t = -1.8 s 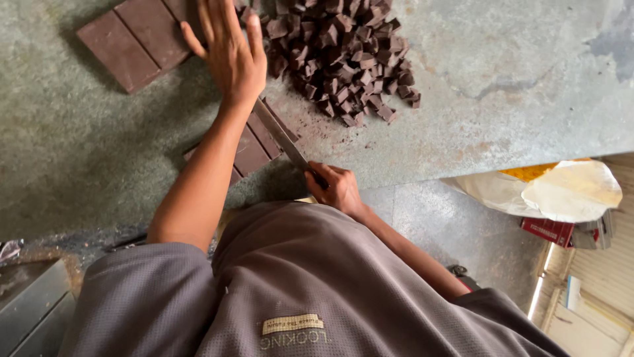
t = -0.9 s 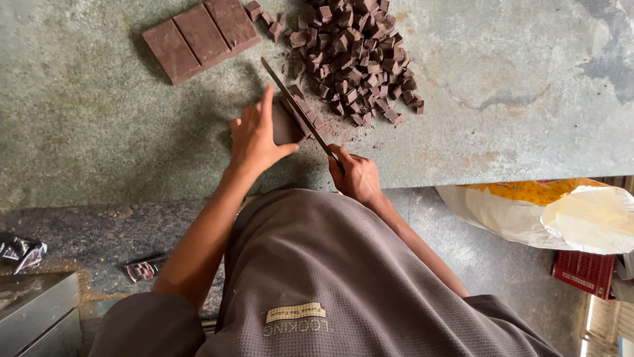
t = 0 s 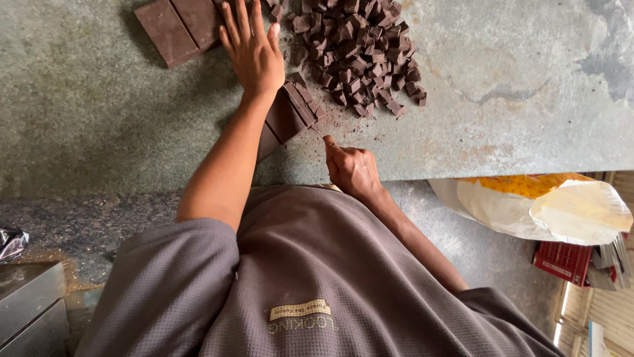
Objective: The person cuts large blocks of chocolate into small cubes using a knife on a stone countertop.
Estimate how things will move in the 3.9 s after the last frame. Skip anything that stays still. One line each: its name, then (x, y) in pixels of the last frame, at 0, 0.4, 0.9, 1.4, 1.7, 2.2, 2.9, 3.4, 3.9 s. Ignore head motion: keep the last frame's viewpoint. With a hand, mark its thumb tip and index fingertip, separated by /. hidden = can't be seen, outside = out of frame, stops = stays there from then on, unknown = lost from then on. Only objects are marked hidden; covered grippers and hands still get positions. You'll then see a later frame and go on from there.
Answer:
long knife with green handle: (308, 113) (305, 116) (304, 114) (304, 111) (306, 112) (300, 112) (293, 120) (288, 120) (287, 118)
left hand: (272, 24)/outside (271, 24)/outside (270, 21)/outside (270, 23)/outside (267, 23)/outside (266, 27)/(261, 1) (247, 35)/(213, 6) (260, 17)/outside (258, 14)/outside
right hand: (329, 149)/(325, 138) (325, 145)/(325, 147) (324, 146)/(323, 134) (324, 143)/(323, 127) (326, 144)/(325, 136) (322, 146)/(321, 129) (317, 157)/(313, 138) stops

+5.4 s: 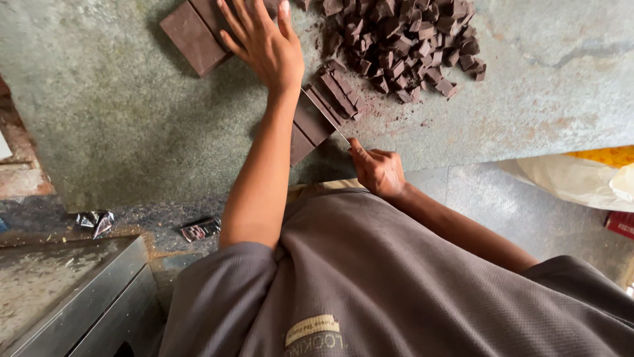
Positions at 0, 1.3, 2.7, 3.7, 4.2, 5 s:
long knife with green handle: (328, 119) (326, 117) (318, 119) (316, 116) (315, 120) (309, 120)
left hand: (283, 6)/outside (276, 0)/outside (271, 6)/outside (268, 9)/outside (268, 7)/outside (265, 14)/outside
right hand: (354, 154)/(352, 134) (349, 150)/(346, 133) (343, 154)/(341, 141) (338, 150)/(334, 132) (338, 153)/(337, 136) (338, 148)/(331, 129)

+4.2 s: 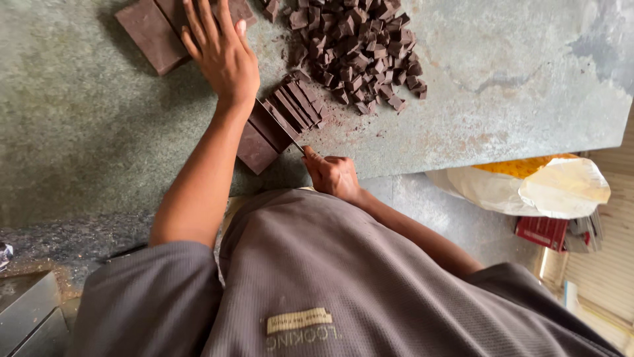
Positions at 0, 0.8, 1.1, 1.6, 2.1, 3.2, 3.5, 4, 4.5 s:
long knife with green handle: (283, 130) (277, 130) (282, 118) (283, 114) (298, 123) stops
chocolate slab with sliced end: (272, 130) (272, 130) (272, 130) (272, 132) (282, 124) (289, 118) stops
left hand: (240, 21)/outside (236, 27)/outside (238, 28)/outside (277, 173)/(235, 117) (291, 154)/(244, 99) (250, 33)/(235, 4) (252, 31)/(236, 2) (242, 52)/(233, 3) (240, 48)/outside
right hand: (305, 162)/(306, 146) (305, 158)/(299, 139) (305, 154)/(302, 136) (311, 156)/(310, 144) (325, 162)/(326, 150) (317, 162)/(316, 150) (317, 159)/(316, 146) (316, 157)/(318, 146) (314, 156)/(315, 140)

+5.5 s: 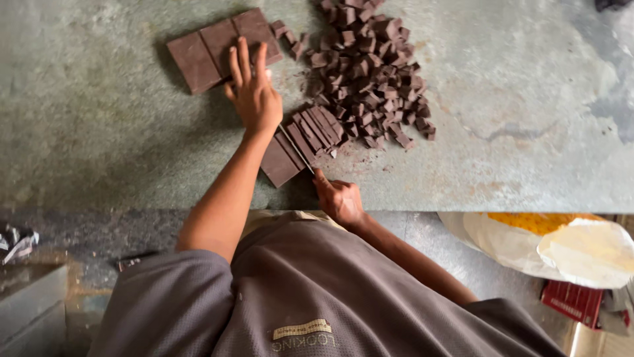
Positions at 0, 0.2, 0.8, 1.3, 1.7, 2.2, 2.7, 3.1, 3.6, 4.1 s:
long knife with green handle: (298, 151) (299, 150) (293, 154) (294, 156) (291, 156) (289, 153) (285, 156) (284, 145) stops
left hand: (259, 81)/(263, 44) (264, 72)/(262, 44) (266, 65)/(252, 44) (262, 73)/(250, 46) (256, 76)/(249, 51) (256, 85)/(250, 51) (255, 79)/(248, 55) (249, 74)/(238, 55) (284, 173)/(264, 141) (255, 98)/(226, 81)
right hand: (316, 186)/(315, 165) (316, 183)/(316, 165) (312, 187)/(313, 175) (308, 187)/(310, 176) (305, 185)/(304, 170) (306, 182)/(305, 166) (305, 185)/(302, 166) (304, 180)/(304, 164) (313, 186)/(313, 169) (312, 185)/(310, 169)

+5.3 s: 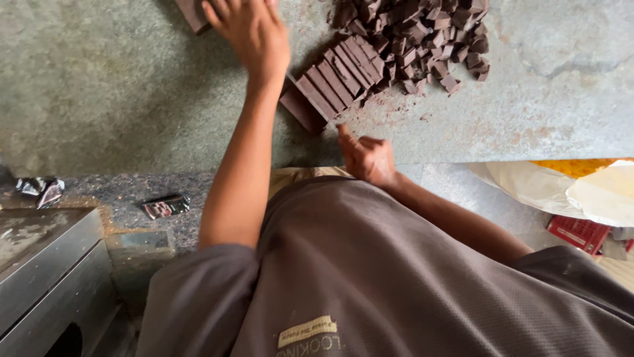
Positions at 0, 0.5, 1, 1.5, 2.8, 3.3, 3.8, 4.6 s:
right hand: (344, 139)/(341, 120) (340, 142)/(340, 111) (341, 135)/(338, 109) (340, 132)/(337, 108) (341, 132)/(337, 111) (338, 129)/(336, 108) (345, 130)/(332, 107) (330, 145)/(326, 121)

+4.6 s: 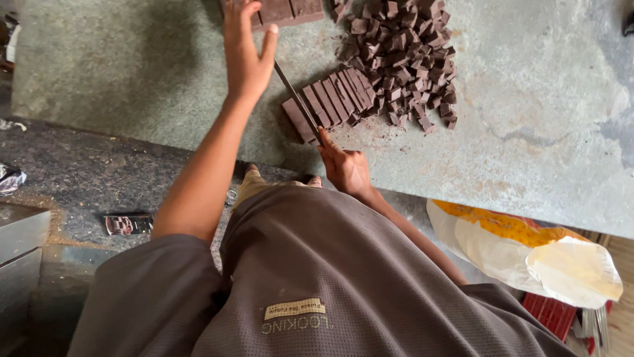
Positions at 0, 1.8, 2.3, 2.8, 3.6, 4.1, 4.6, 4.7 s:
long knife with green handle: (305, 111) (299, 110) (299, 107) (298, 105) (297, 107) (305, 102) (353, 82) (360, 81)
right hand: (322, 150)/(322, 127) (313, 142)/(311, 117) (314, 141)/(314, 116) (313, 140)/(313, 115) (315, 143)/(313, 116) (322, 142)/(327, 119) (356, 112)/(357, 108) (360, 105)/(366, 91)

